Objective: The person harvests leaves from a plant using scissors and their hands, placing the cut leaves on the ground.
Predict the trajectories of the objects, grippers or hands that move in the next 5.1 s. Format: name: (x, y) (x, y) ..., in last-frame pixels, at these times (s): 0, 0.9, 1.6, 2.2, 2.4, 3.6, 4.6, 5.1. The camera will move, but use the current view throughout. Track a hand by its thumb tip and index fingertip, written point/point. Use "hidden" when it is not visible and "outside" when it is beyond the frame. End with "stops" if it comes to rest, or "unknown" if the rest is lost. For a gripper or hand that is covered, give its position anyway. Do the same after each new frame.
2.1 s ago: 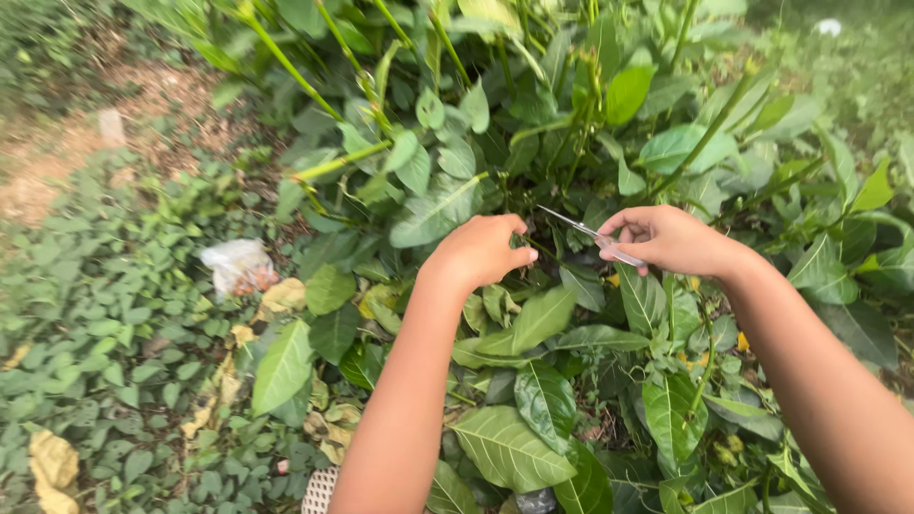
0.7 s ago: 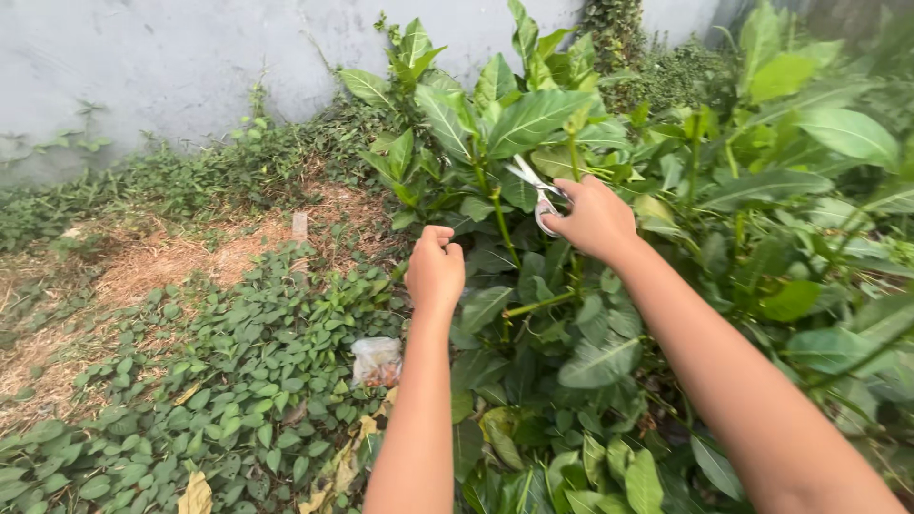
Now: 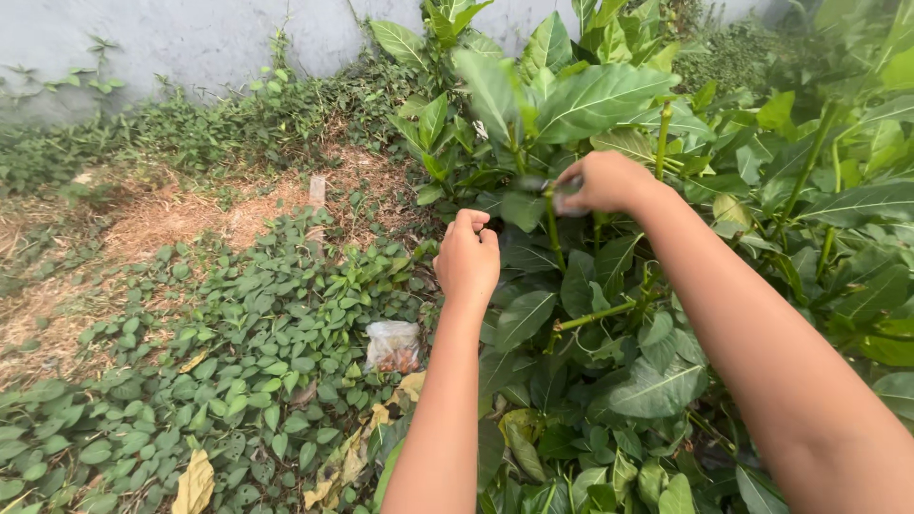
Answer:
metal scissors: (554, 193) (563, 327) (612, 306) (674, 421) (691, 387) (778, 408) (721, 415) (718, 410)
leafy green sprig: (517, 114) (528, 92) (473, 278) (664, 499) (670, 443) (697, 364) (648, 253) (652, 255)
broad oval green leaf: hidden hidden hidden hidden hidden (745, 481) (787, 375) (792, 377)
left hand: (485, 232)/(481, 221) (542, 105)/(516, 90) (451, 365)/(420, 338) outside outside (636, 367)/(633, 359) (623, 342)/(620, 337) (628, 345)/(623, 340)
right hand: (559, 211)/(561, 185) (583, 346)/(568, 315) (621, 330)/(616, 301) (640, 417)/(671, 409) (678, 407)/(669, 406) (737, 419)/(732, 397) (691, 442)/(732, 438) (688, 435)/(729, 430)

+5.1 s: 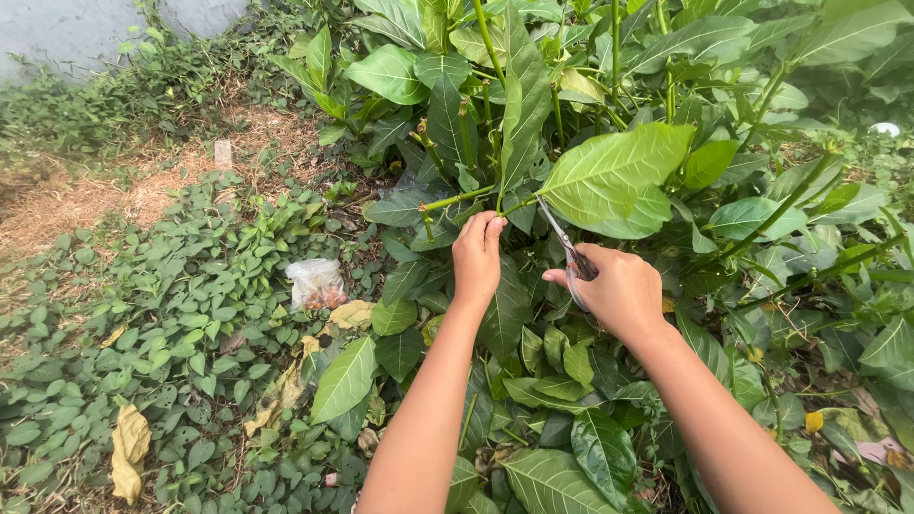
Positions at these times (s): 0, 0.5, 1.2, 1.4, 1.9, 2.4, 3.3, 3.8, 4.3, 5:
metal scissors: (568, 250) (569, 248) (551, 260) (550, 256) (557, 258) (558, 254) (550, 268) (550, 269) (549, 266) (554, 262)
leafy green sprig: (520, 140) (527, 133) (503, 131) (517, 133) (513, 132) (516, 135) (502, 131) (516, 132) (527, 136) (530, 137)
broad oval green leaf: (628, 214) (630, 233) (612, 192) (611, 197) (609, 203) (602, 192) (601, 193) (606, 194) (610, 203) (604, 220)
right hand: (546, 275)/(580, 266) (545, 282)/(572, 271) (534, 278)/(537, 283) (540, 271)/(533, 280) (536, 276)/(544, 283) (534, 285)/(575, 278) (531, 279)/(539, 293) (531, 280)/(538, 290) (529, 277)/(534, 291) (544, 270)/(543, 287)

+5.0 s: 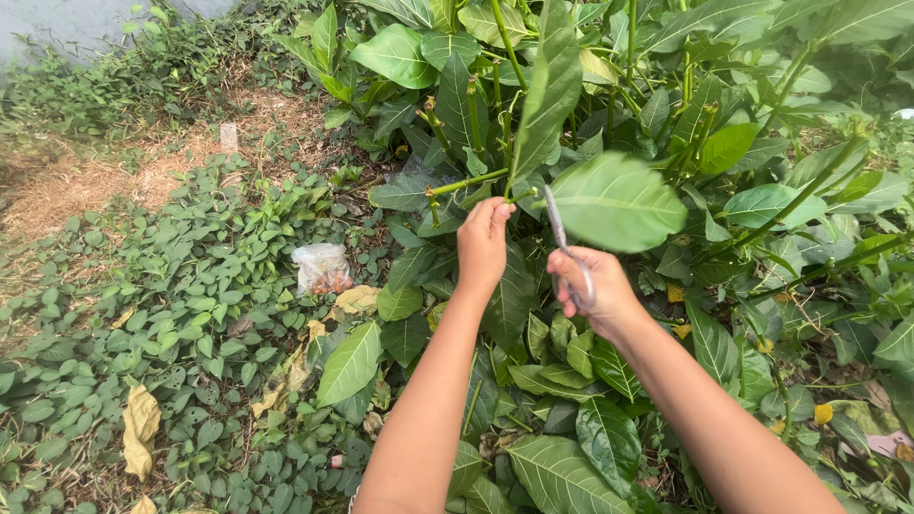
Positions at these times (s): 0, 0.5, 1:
metal scissors: (563, 246) (553, 260) (544, 261)
leafy green sprig: (540, 117) (540, 121) (563, 135)
broad oval green leaf: (615, 203) (584, 244) (584, 244)
left hand: (505, 205)/(504, 202) (510, 209)/(505, 210) (518, 217)/(510, 221)
right hand: (552, 254)/(550, 271) (532, 281)/(557, 281) (522, 280)/(543, 286)

